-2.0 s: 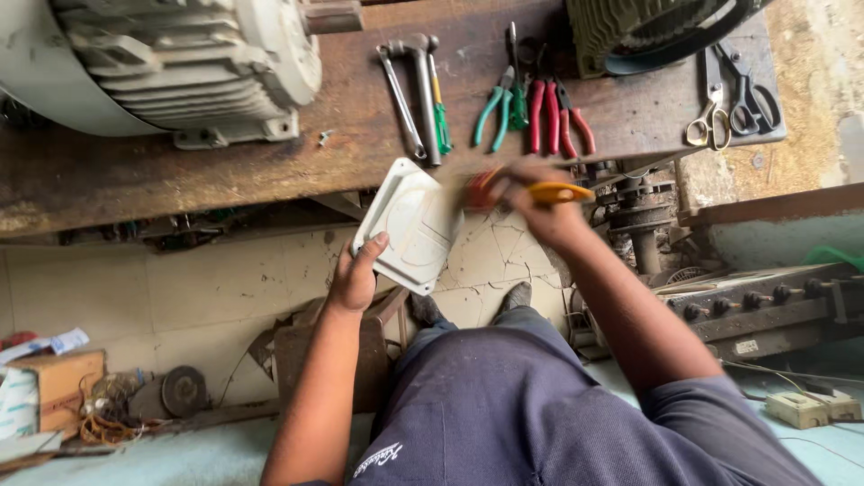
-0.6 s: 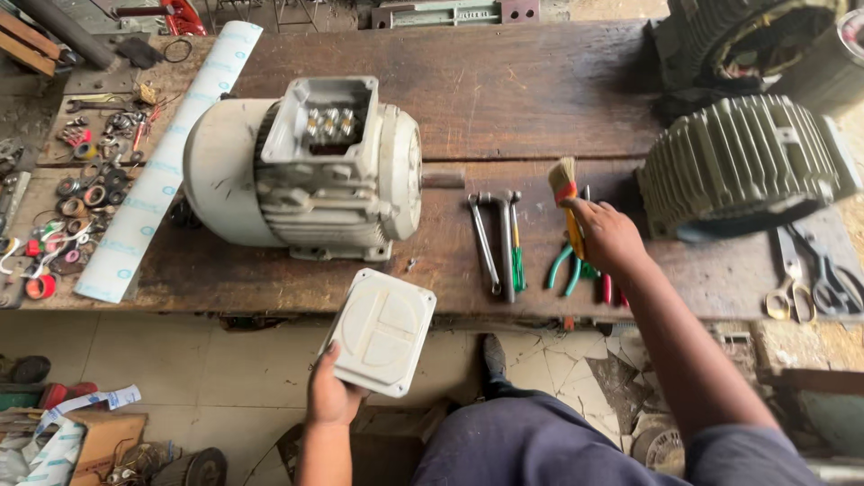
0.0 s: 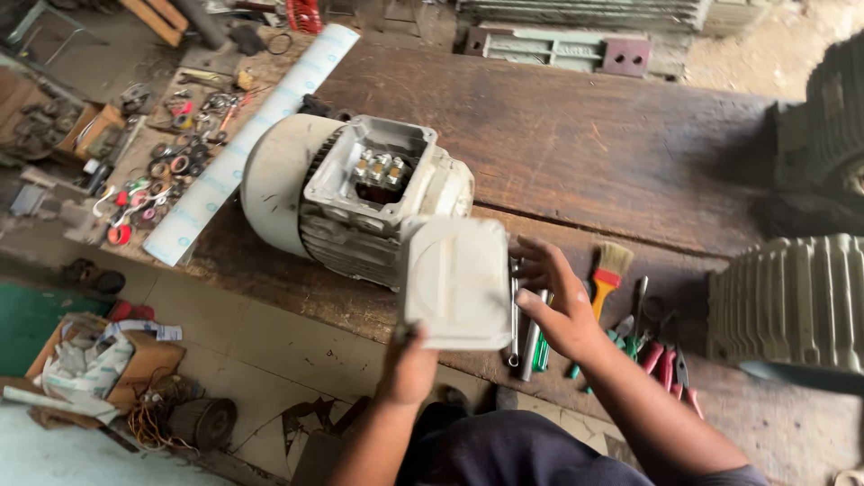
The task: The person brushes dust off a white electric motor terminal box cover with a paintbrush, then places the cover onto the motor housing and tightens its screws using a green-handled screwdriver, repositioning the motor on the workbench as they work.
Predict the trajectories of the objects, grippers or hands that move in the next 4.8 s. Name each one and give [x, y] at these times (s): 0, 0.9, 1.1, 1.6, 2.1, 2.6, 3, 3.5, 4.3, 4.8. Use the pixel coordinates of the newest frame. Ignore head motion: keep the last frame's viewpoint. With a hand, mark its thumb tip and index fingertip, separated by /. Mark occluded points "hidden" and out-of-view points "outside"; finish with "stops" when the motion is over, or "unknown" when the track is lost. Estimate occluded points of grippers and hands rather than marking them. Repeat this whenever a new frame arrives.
white terminal box cover: [456, 282] [457, 152] [438, 150] [449, 173] [445, 171] [441, 180] [439, 184] [409, 184] [387, 172] [389, 161]
small metal screw: [450, 304] [450, 304] [450, 304] [450, 304] [450, 304] [450, 304] [450, 304] [450, 304] [442, 310] [402, 190]
left hand: [422, 324]/[438, 281] [309, 238]/[297, 199] [337, 215]/[320, 165] [379, 222]/[380, 191] [376, 217]/[366, 197] [381, 228]/[365, 206] [379, 232]/[365, 215] [347, 232]/[338, 219] [322, 230]/[307, 207] [340, 221]/[325, 197]
right hand: [514, 300]/[522, 242] [421, 129]/[397, 121] [393, 138]/[380, 139] [495, 162]/[522, 131] [507, 145]/[512, 133] [499, 159]/[504, 146] [497, 167]/[503, 150] [461, 161]/[474, 147] [450, 338]/[441, 323] [431, 212]/[429, 198]

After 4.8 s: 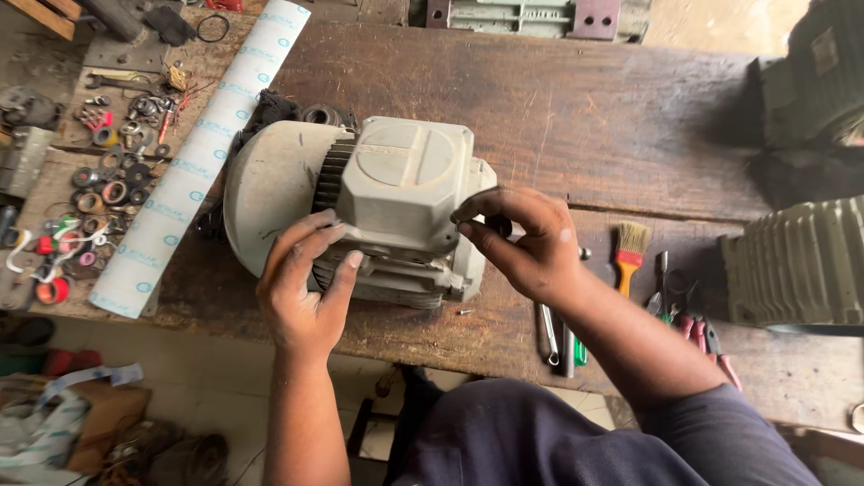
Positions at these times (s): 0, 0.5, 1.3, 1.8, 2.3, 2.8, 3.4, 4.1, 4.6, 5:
white terminal box cover: [406, 175] [455, 185] [481, 187] [480, 185] [483, 185] [497, 190] [504, 192] [485, 188] [475, 193] [472, 190]
small metal screw: [455, 221] [463, 235] [467, 236] [471, 238] [471, 234] [498, 238] stops
left hand: [356, 253]/[337, 229] [377, 247]/[360, 220] [389, 251]/[375, 223] [384, 244]/[378, 224] [387, 244]/[379, 222] [400, 251]/[387, 224] [402, 249]/[390, 223] [399, 246]/[391, 220] [392, 247]/[379, 221] [395, 247]/[378, 222]
right hand: [465, 230]/[463, 215] [489, 243]/[493, 228] [503, 250]/[506, 228] [496, 246]/[505, 232] [495, 241]/[509, 232] [514, 255]/[526, 235] [514, 249]/[526, 238] [504, 244]/[509, 233] [503, 251]/[508, 238] [507, 244]/[513, 235]

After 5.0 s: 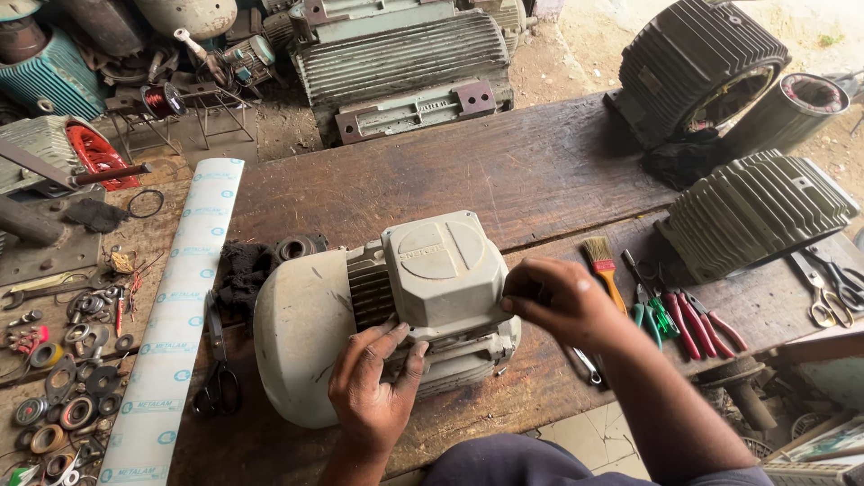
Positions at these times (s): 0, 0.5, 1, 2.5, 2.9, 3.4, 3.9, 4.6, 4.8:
white terminal box cover: [444, 267] [432, 269] [405, 277] [338, 289] [319, 297] [357, 295] [378, 300] [378, 303] [387, 303]
white electric motor: [385, 327] [380, 321] [376, 285] [394, 276] [394, 294] [418, 292] stops
small metal screw: [504, 301] [498, 304] [479, 257] [317, 227] [245, 280] [288, 286] [288, 286] [288, 286] [300, 284]
small metal screw: [495, 376] [495, 376] [495, 376] [495, 376] [495, 376] [489, 376] [432, 316] stops
left hand: [425, 346]/[401, 330] [395, 420]/[302, 427] [321, 314]/[254, 285] [344, 445]/[307, 437] [285, 415]/[265, 382] [325, 358]/[269, 319] [373, 336]/[309, 266] [359, 338]/[308, 266] [316, 289]/[313, 276]
right hand: [513, 302]/[513, 292] [501, 272]/[507, 275] [497, 364]/[509, 367] [456, 189]/[469, 189] [524, 335]/[525, 308] [491, 387]/[481, 380] [468, 315]/[465, 303] [477, 327]/[469, 310] [474, 330]/[470, 313]

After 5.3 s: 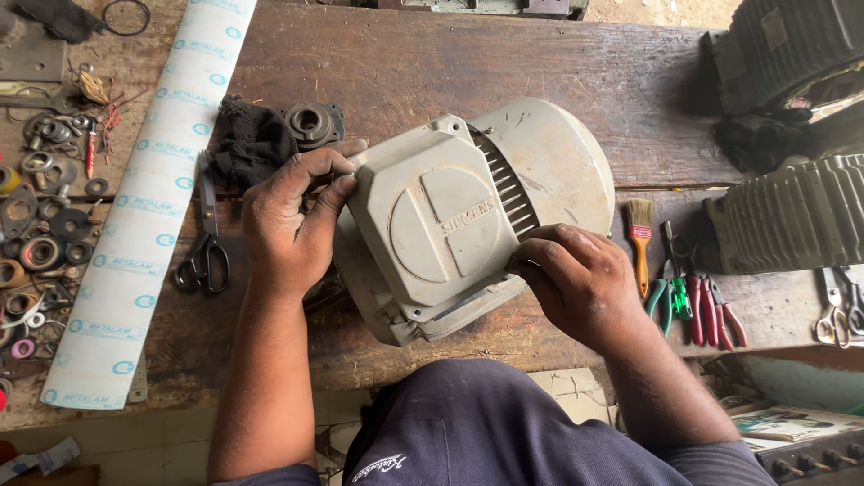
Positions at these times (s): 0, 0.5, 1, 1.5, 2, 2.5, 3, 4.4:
white terminal box cover: [435, 219] [421, 217] [376, 208] [412, 194] stops
green-handled screwdriver: [676, 277] [676, 277] [676, 277] [676, 277] [684, 262] [734, 378] [645, 383] [660, 335]
left hand: [354, 177]/[349, 164] [328, 174]/[325, 169] [279, 169]/[281, 165] [276, 267]/[228, 232] [402, 326]/[381, 310] [527, 273]/[543, 244] [532, 256]/[544, 238] [588, 314]/[589, 257]
right hand: [513, 266]/[521, 248] [496, 274]/[510, 258] [477, 270]/[487, 252] [676, 299]/[676, 289] [675, 269]/[690, 272] [673, 309]/[714, 272] [601, 291]/[635, 250] [589, 293]/[642, 242]

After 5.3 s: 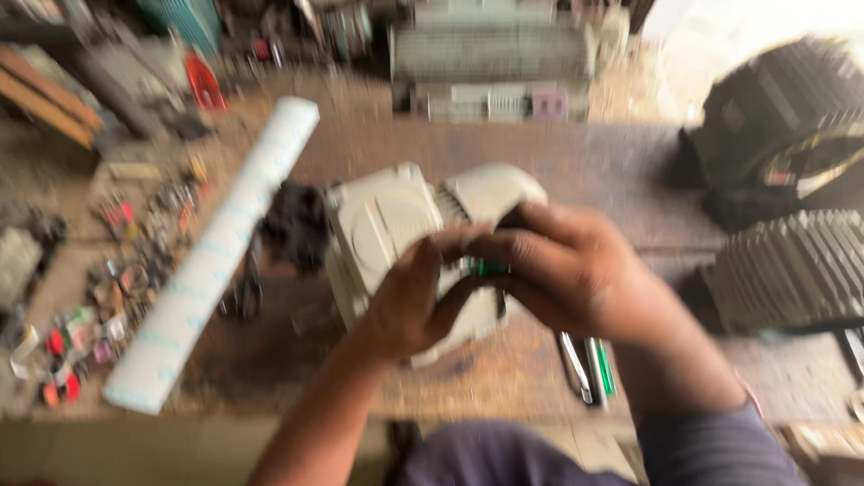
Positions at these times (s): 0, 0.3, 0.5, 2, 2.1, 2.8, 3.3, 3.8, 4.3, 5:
green-handled screwdriver: [483, 267] [478, 240] [478, 238] [482, 255] [481, 252] [476, 259] [475, 257] [523, 244] [566, 244] hidden
left hand: [481, 280]/[469, 233] [481, 258]/[475, 222] [471, 263]/[462, 223] [489, 260]/[494, 232] [489, 268]/[497, 240] [477, 270]/[479, 236] [435, 313]/[425, 192] [409, 302]/[421, 188] [411, 307]/[419, 189] [409, 301]/[415, 180]
right hand: [495, 283]/[482, 242] [478, 265]/[462, 220] [481, 264]/[478, 223] [494, 275]/[481, 239] [485, 275]/[493, 241] [484, 284]/[478, 249] [478, 279]/[469, 241] [543, 244]/[540, 223] [543, 225]/[545, 201] [456, 258]/[445, 251]

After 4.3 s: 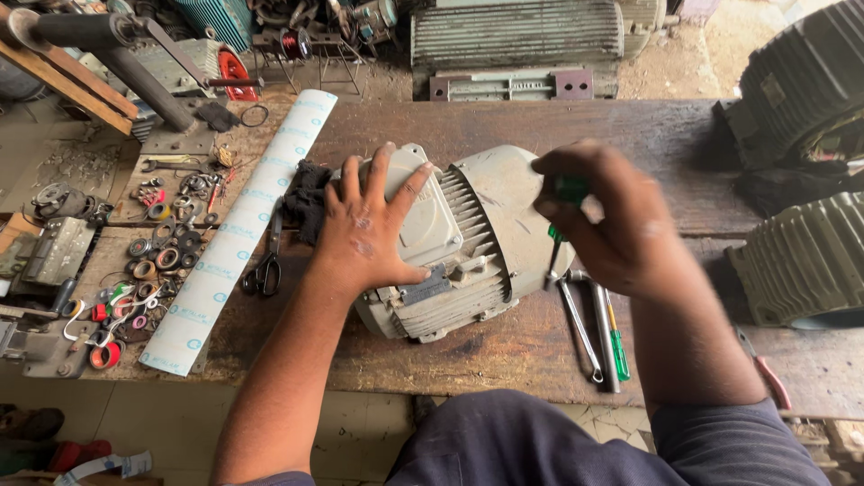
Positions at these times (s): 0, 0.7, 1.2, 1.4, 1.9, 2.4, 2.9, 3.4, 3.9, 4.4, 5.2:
green-handled screwdriver: [563, 216] hidden hidden hidden hidden hidden hidden hidden hidden [547, 215] [446, 251]
left hand: [419, 284]/[426, 168] [417, 279]/[423, 159] [410, 265]/[423, 147] [403, 267]/[424, 153] [419, 263]/[425, 154] [420, 268]/[430, 159] [417, 253]/[432, 152] [421, 262]/[432, 159] [462, 267]/[438, 162] [453, 268]/[437, 179] [461, 250]/[456, 232]
right hand: [539, 196]/[540, 171] [463, 236]/[451, 229] [453, 220]/[453, 209] [452, 224]/[452, 212] [466, 225]/[460, 210] [467, 233]/[457, 216] [459, 237]/[463, 227] [462, 237]/[464, 227] [531, 203]/[513, 205] [553, 186]/[564, 180] [455, 260]/[449, 239]

